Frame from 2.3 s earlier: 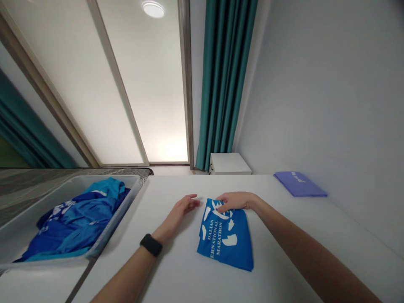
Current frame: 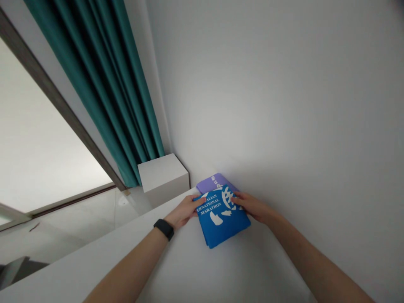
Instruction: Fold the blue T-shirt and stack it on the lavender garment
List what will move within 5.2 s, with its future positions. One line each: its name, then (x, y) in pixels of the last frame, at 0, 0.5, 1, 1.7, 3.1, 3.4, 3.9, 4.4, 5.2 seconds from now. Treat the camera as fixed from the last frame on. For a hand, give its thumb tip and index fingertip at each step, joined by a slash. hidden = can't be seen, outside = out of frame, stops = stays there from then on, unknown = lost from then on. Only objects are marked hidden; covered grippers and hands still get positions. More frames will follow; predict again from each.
left hand: (208, 198)/(210, 199) (207, 199)/(208, 201) (206, 198)/(207, 200) (207, 198)/(207, 203) (194, 199)/(200, 197) (194, 199)/(199, 197) (190, 198)/(197, 196) (189, 203)/(196, 200) (191, 202)/(197, 200)
right hand: (229, 199)/(225, 198) (240, 212)/(238, 204) (249, 217)/(246, 204) (252, 233)/(244, 216) (238, 242)/(230, 236) (235, 250)/(225, 238) (218, 222)/(215, 204) (213, 242)/(208, 221) (211, 245)/(204, 223)

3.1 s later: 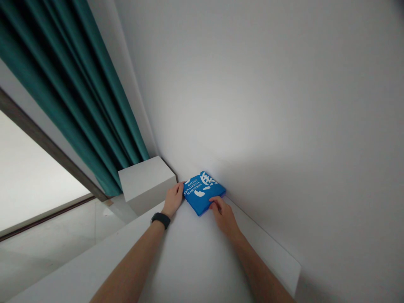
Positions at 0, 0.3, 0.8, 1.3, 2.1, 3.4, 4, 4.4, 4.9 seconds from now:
left hand: (183, 184)/(187, 183) (182, 184)/(186, 183) (180, 184)/(184, 183) (179, 188)/(184, 186) (181, 187)/(185, 186) (201, 210)/(191, 188) (198, 205)/(190, 187) (197, 204)/(189, 186) (202, 216)/(208, 200)
right hand: (214, 203)/(209, 202) (212, 208)/(206, 204) (200, 193)/(197, 183) (198, 208)/(194, 195) (197, 210)/(191, 197) (192, 188)/(191, 179) (197, 190)/(199, 177) (202, 194)/(202, 182) (213, 210)/(206, 196)

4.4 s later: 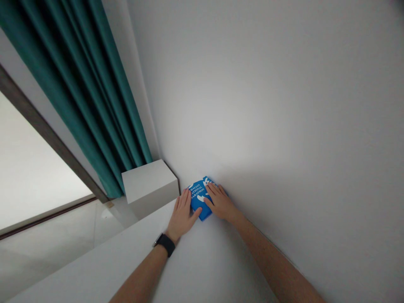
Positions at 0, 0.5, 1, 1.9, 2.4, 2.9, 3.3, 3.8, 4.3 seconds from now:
left hand: (200, 208)/(192, 190) (205, 221)/(211, 205) (195, 219)/(200, 204) (183, 232)/(187, 217) (146, 276)/(155, 261) outside outside outside outside
right hand: (205, 199)/(205, 186) (216, 215)/(209, 201) (228, 212)/(225, 196) (222, 226)/(215, 214) (173, 262)/(160, 251) outside outside outside outside

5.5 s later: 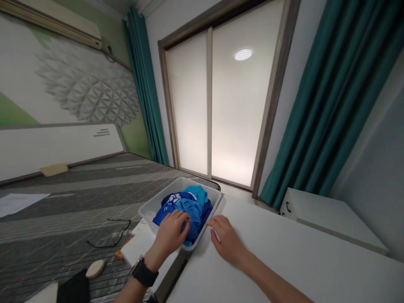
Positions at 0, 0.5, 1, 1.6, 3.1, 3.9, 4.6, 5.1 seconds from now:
royal blue and light blue T-shirt: (181, 213) (178, 214) (182, 217) (188, 219) (231, 251) (273, 272) (288, 275) (286, 271)
left hand: (188, 220)/(189, 224) (181, 221)/(180, 228) (183, 221)/(180, 208) (190, 212)/(193, 207) (212, 230)/(219, 230) (294, 257)/(304, 260) (272, 237)/(275, 235) (248, 215)/(249, 212)
right hand: (214, 231)/(205, 228) (188, 215)/(190, 204) (194, 216)/(194, 216) (196, 217)/(189, 202) (244, 244)/(239, 247) (332, 281)/(321, 263) (376, 280)/(376, 300) (398, 283)/(373, 283)

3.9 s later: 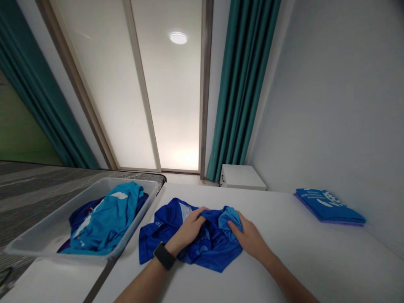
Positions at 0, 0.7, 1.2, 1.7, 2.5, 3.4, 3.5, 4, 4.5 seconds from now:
royal blue and light blue T-shirt: (194, 236) (207, 230) (206, 230) (198, 234) (203, 228) (196, 233) (196, 233) (198, 233) (202, 229)
left hand: (207, 216)/(215, 215) (196, 208)/(199, 205) (177, 197)/(181, 194) (220, 234)/(219, 207) (183, 198)/(178, 208) (200, 225)/(209, 204) (200, 227)/(209, 205) (194, 217)/(197, 219) (181, 207)/(184, 205)
right hand: (230, 221)/(227, 212) (249, 208)/(251, 219) (256, 205)/(249, 211) (233, 226)/(226, 224) (254, 223)/(244, 206) (223, 240)/(220, 241) (224, 240)/(218, 234) (231, 240)/(230, 239) (251, 207)/(248, 204)

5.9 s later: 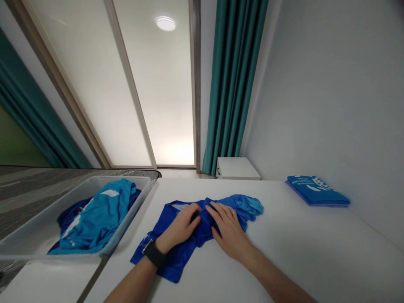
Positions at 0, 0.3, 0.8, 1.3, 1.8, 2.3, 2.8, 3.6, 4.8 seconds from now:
royal blue and light blue T-shirt: (199, 226) (202, 230) (201, 230) (201, 232) (203, 232) (205, 224) (207, 224) (211, 195) (208, 169)
left hand: (197, 216)/(200, 215) (206, 224)/(207, 209) (205, 221)/(204, 222) (189, 220)/(193, 210) (179, 228)/(192, 215) (179, 201)/(183, 201) (183, 212)/(183, 208) (200, 185)/(199, 187) (185, 163)/(187, 166)
right hand: (219, 223)/(208, 206) (228, 210)/(221, 213) (219, 223)/(208, 215) (255, 203)/(248, 204) (216, 246)/(212, 229) (235, 225)/(225, 218) (239, 230)/(232, 218) (228, 194)/(222, 190) (233, 167)/(228, 164)

